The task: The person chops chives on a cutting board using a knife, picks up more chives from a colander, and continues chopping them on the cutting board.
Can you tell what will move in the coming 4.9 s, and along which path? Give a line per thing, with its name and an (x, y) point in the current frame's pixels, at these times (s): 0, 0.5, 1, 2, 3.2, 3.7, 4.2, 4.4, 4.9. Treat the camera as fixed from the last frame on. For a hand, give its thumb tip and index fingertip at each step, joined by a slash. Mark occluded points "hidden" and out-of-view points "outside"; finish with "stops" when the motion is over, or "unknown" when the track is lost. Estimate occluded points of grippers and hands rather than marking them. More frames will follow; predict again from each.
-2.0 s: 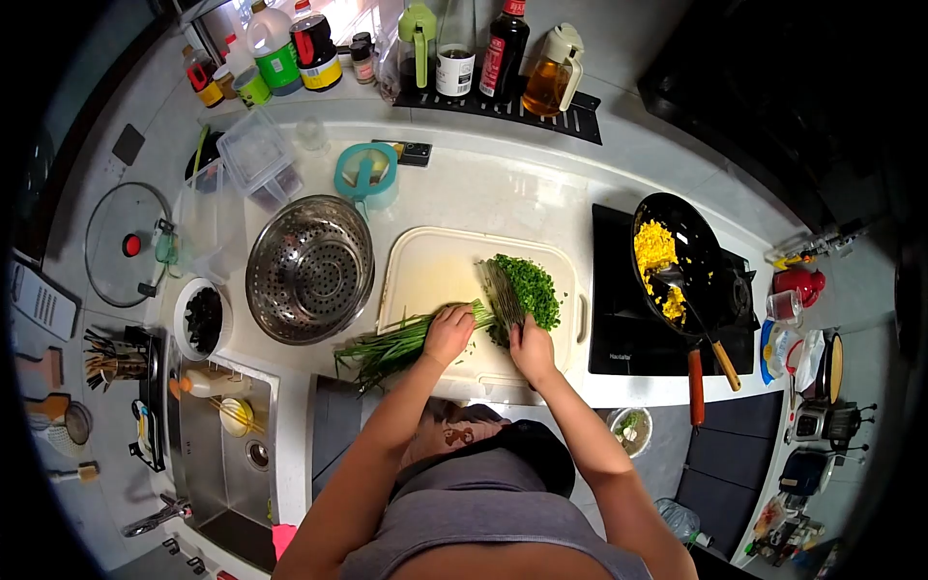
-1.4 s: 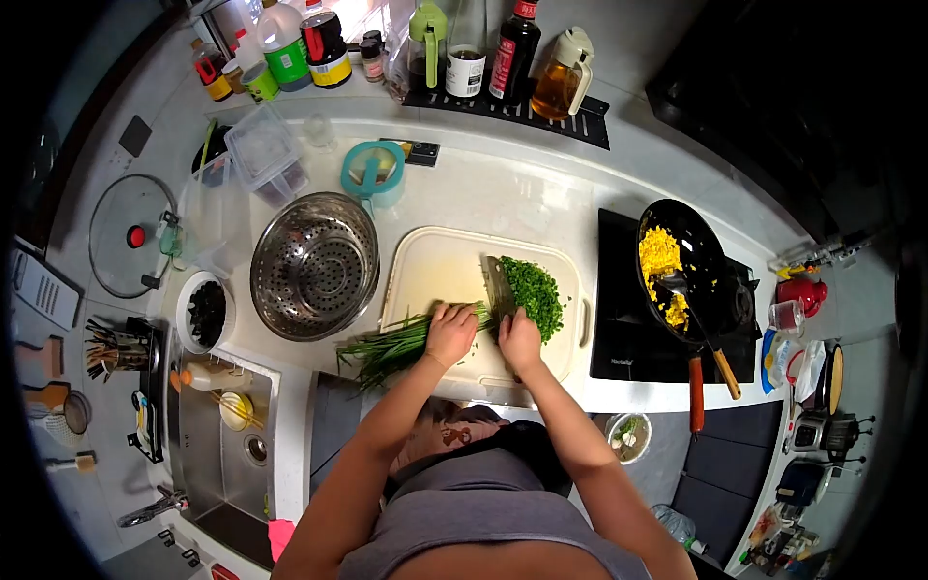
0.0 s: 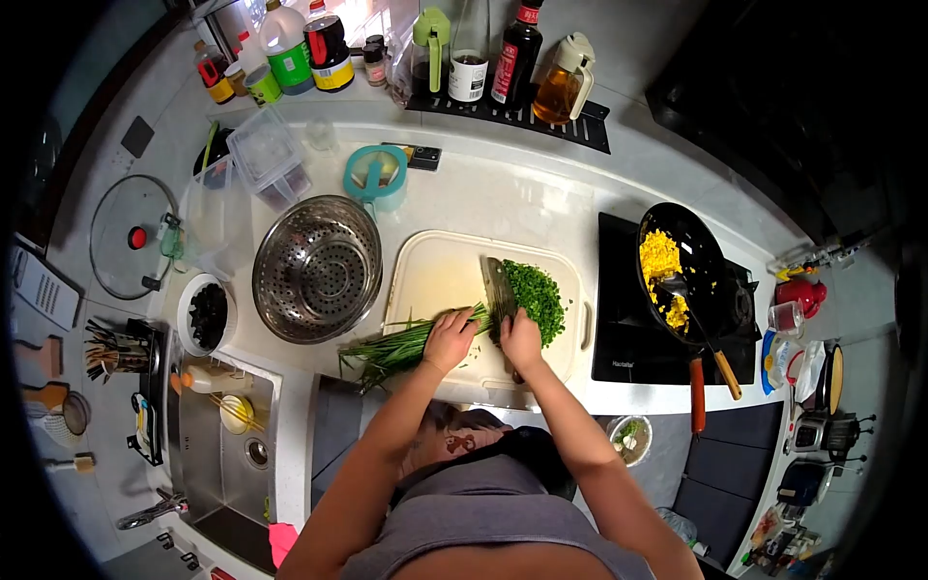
steel kitchen knife: (500, 293) (496, 324) (491, 316) (481, 306) (490, 314) (500, 298) (480, 311) (488, 293) (488, 322)
right hand: (504, 318)/(513, 319) (512, 351)/(520, 353) (506, 342)/(514, 343) (497, 337)/(505, 338) (504, 338)/(512, 339) (508, 322)/(517, 325) (494, 335)/(503, 337) (494, 317)/(503, 321) (504, 347)/(513, 345)

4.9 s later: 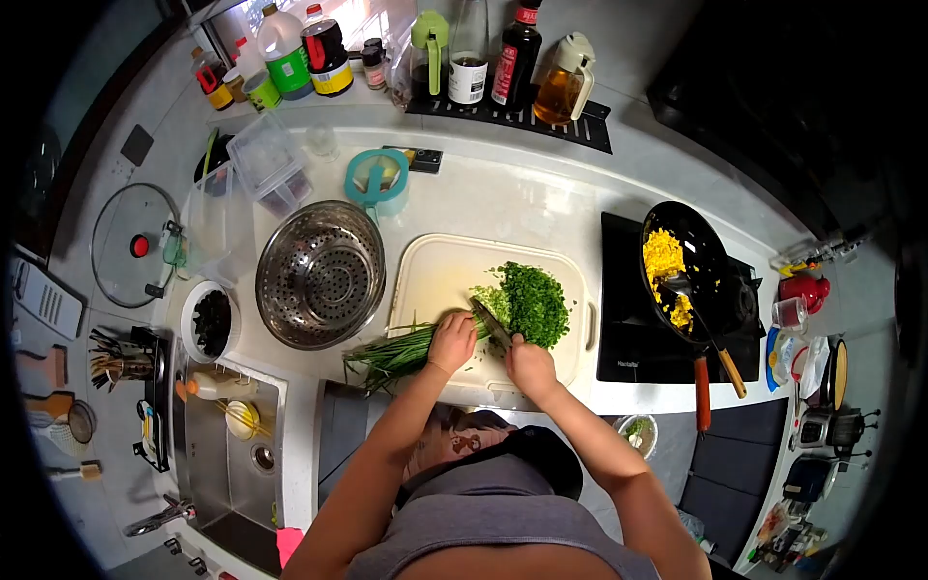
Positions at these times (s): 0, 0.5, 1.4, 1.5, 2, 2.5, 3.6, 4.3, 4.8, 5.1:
steel kitchen knife: (493, 325) (494, 314) (512, 311) (517, 313) (516, 311) (516, 312) (513, 312) (501, 313) (503, 323) (490, 303)
bunch of green chives: (410, 351) (410, 350) (410, 350) (417, 346) (428, 339) (425, 342) stops
left hand: (475, 331)/(471, 322) (474, 332)/(470, 324) (472, 342)/(476, 325) (478, 338)/(481, 320) (424, 315)/(414, 316) (472, 313)/(468, 310) (479, 332)/(472, 327) (482, 319)/(479, 318) (478, 325)/(475, 325) (477, 325)/(476, 324)
right hand: (509, 350)/(518, 347) (507, 342)/(516, 341) (522, 337)/(530, 339) (528, 339)/(537, 340) (526, 338)/(535, 340) (527, 338)/(535, 341) (525, 338)/(534, 341) (514, 338)/(522, 339) (519, 349)/(526, 349) (501, 330)/(510, 332)

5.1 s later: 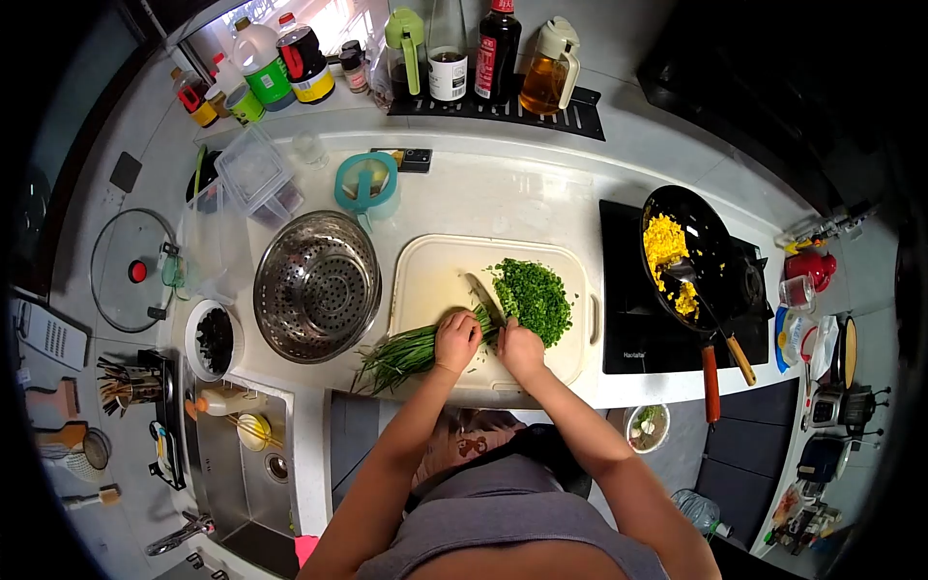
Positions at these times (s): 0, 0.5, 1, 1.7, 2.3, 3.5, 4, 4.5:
steel kitchen knife: (489, 303) (500, 324) (496, 303) (491, 305) (490, 324) (496, 309) (504, 309) (500, 293)
right hand: (501, 330)/(511, 332) (519, 349)/(528, 348) (509, 331)/(517, 334) (505, 334)/(514, 334) (510, 348)/(517, 348) (509, 336)/(518, 338) (518, 336)/(528, 338) (510, 318)/(518, 322)

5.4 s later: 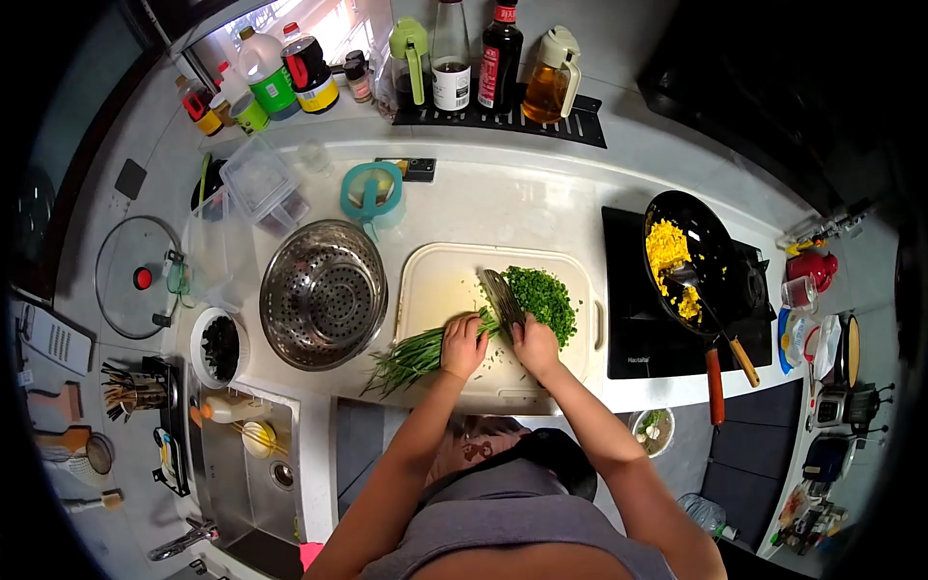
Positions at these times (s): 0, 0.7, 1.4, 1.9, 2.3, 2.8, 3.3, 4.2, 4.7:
steel kitchen knife: (503, 302) (498, 299) (487, 308) (503, 324) (483, 304) (500, 322) (490, 303) (492, 306) (484, 325)
right hand: (517, 325)/(526, 328) (510, 327)/(519, 329) (504, 334)/(513, 337) (520, 348)/(530, 347) (501, 331)/(508, 332) (520, 347)/(528, 345) (503, 328)/(514, 332) (506, 331)/(515, 332) (503, 347)/(513, 347)

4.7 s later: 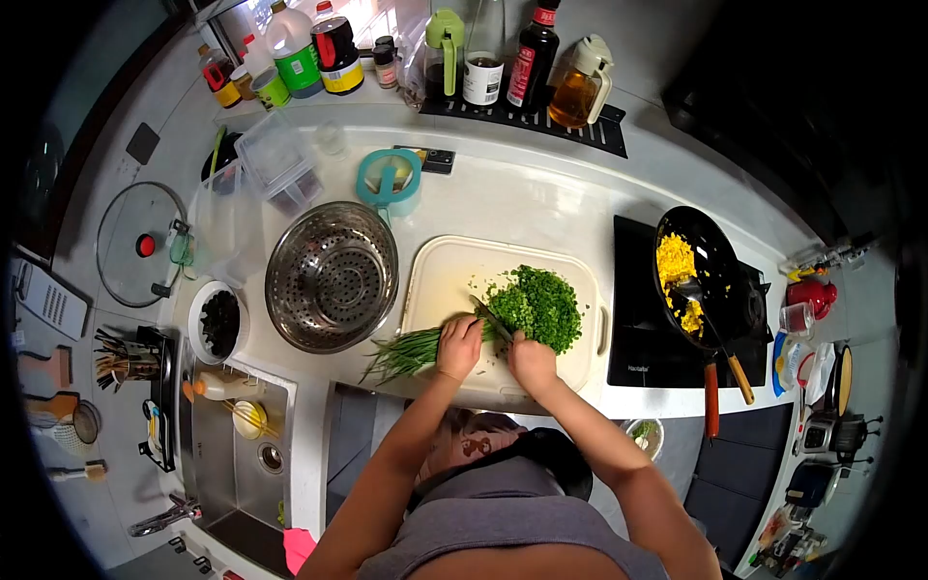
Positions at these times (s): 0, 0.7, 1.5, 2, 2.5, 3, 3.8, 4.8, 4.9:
steel kitchen knife: (493, 320) (501, 327) (498, 326) (496, 303) (486, 323) (510, 310) (510, 317) (497, 318) (492, 312)

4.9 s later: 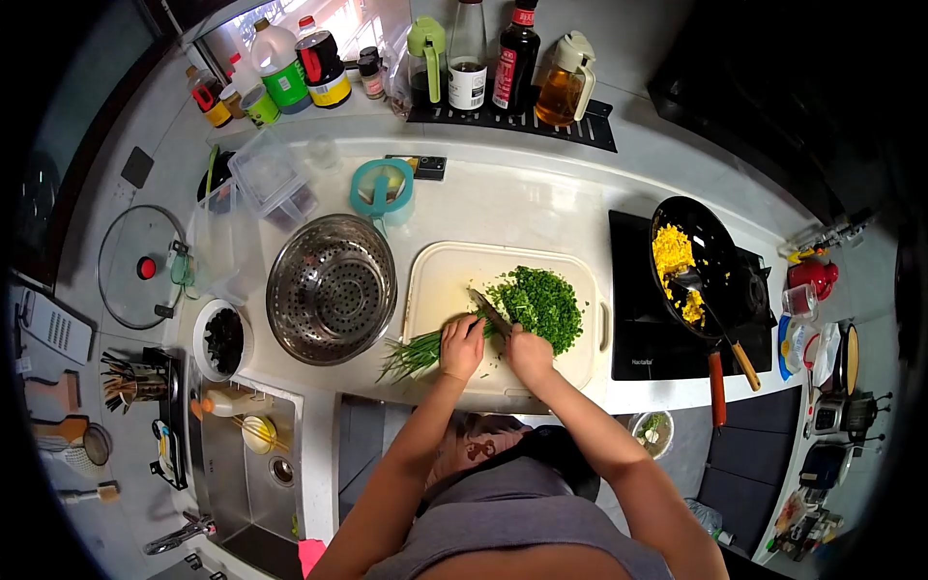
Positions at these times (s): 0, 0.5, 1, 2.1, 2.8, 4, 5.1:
steel kitchen knife: (492, 315) (503, 316) (493, 297) (493, 324) (502, 312) (519, 315) (454, 317)
left hand: (479, 332)/(483, 321) (479, 329)/(477, 326) (478, 329)/(477, 325) (472, 332)/(473, 328) (469, 333)/(469, 330) (490, 339)/(482, 314) (451, 354)/(451, 346)
right hand: (511, 341)/(518, 341) (518, 341)/(528, 342) (503, 322)/(512, 326) (509, 348)/(520, 349) (515, 337)/(525, 338) (530, 342)/(539, 342) (469, 345)/(480, 346)

